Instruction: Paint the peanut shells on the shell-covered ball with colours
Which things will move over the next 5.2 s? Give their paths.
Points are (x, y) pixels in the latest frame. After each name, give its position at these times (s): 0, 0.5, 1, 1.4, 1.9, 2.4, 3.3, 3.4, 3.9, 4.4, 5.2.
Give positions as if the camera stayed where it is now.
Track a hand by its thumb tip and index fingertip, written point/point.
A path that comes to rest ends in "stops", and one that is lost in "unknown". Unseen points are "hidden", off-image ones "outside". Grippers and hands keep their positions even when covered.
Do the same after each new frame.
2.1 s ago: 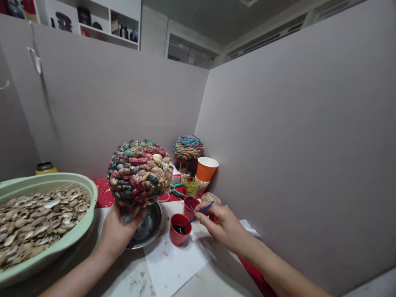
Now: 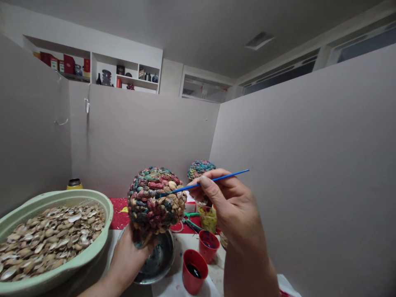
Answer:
blue paintbrush: (204, 183) (203, 183) (201, 186) (205, 185) (212, 182) (205, 182) (205, 186) (199, 188) (210, 192) (215, 192) (208, 198)
right hand: (198, 175)/(197, 183) (199, 175)/(198, 183) (193, 180)/(191, 186) (198, 179)/(194, 186) (209, 175)/(203, 181) (203, 176)/(202, 182) (197, 184)/(194, 185) (193, 186)/(187, 186) (196, 191)/(189, 189) (200, 192)/(193, 190) (194, 197)/(186, 195)

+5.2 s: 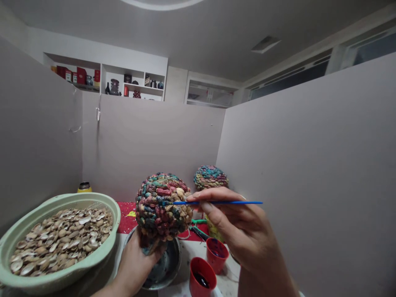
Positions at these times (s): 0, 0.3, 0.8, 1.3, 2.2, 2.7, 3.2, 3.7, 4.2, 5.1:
blue paintbrush: (213, 203) (224, 200) (210, 195) (217, 191) (226, 192) (225, 192) (221, 192) (233, 196) stops
right hand: (200, 202)/(192, 200) (209, 198)/(200, 198) (204, 193)/(202, 193) (206, 188)/(205, 189) (214, 187)/(211, 186) (212, 188)/(209, 186) (208, 187)/(206, 190) (217, 189)/(217, 196) (218, 186)/(216, 194) (215, 188)/(216, 195)

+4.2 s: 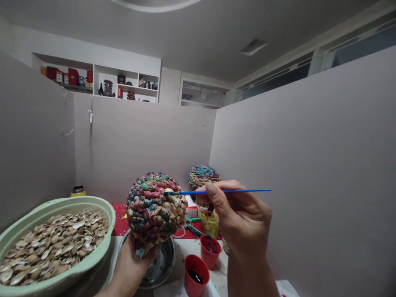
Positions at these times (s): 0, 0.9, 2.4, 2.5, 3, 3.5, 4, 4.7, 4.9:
blue paintbrush: (218, 192) (219, 193) (214, 194) (222, 193) (206, 201) (202, 201) (204, 198) (213, 198) (204, 197)
right hand: (205, 186)/(203, 194) (203, 188)/(203, 194) (201, 188)/(201, 197) (206, 187)/(206, 196) (191, 194)/(190, 204) (192, 194)/(192, 204) (194, 191)/(194, 202) (198, 191)/(197, 202) (194, 191)/(194, 202)

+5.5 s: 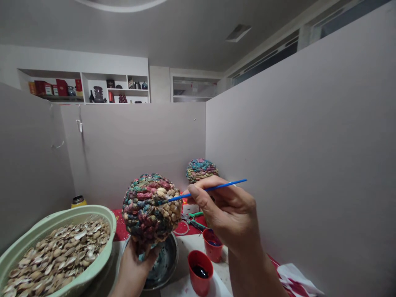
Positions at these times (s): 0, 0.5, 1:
blue paintbrush: (203, 191) (191, 196) (196, 193)
right hand: (188, 187)/(190, 198) (180, 191)/(181, 202) (182, 190)/(182, 200)

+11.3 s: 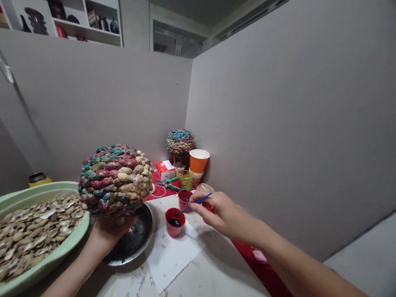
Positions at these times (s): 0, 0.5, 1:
blue paintbrush: (193, 205) (184, 215) (196, 206)
right hand: (191, 204)/(191, 215) (181, 218)/(177, 222) (191, 200)/(193, 207)

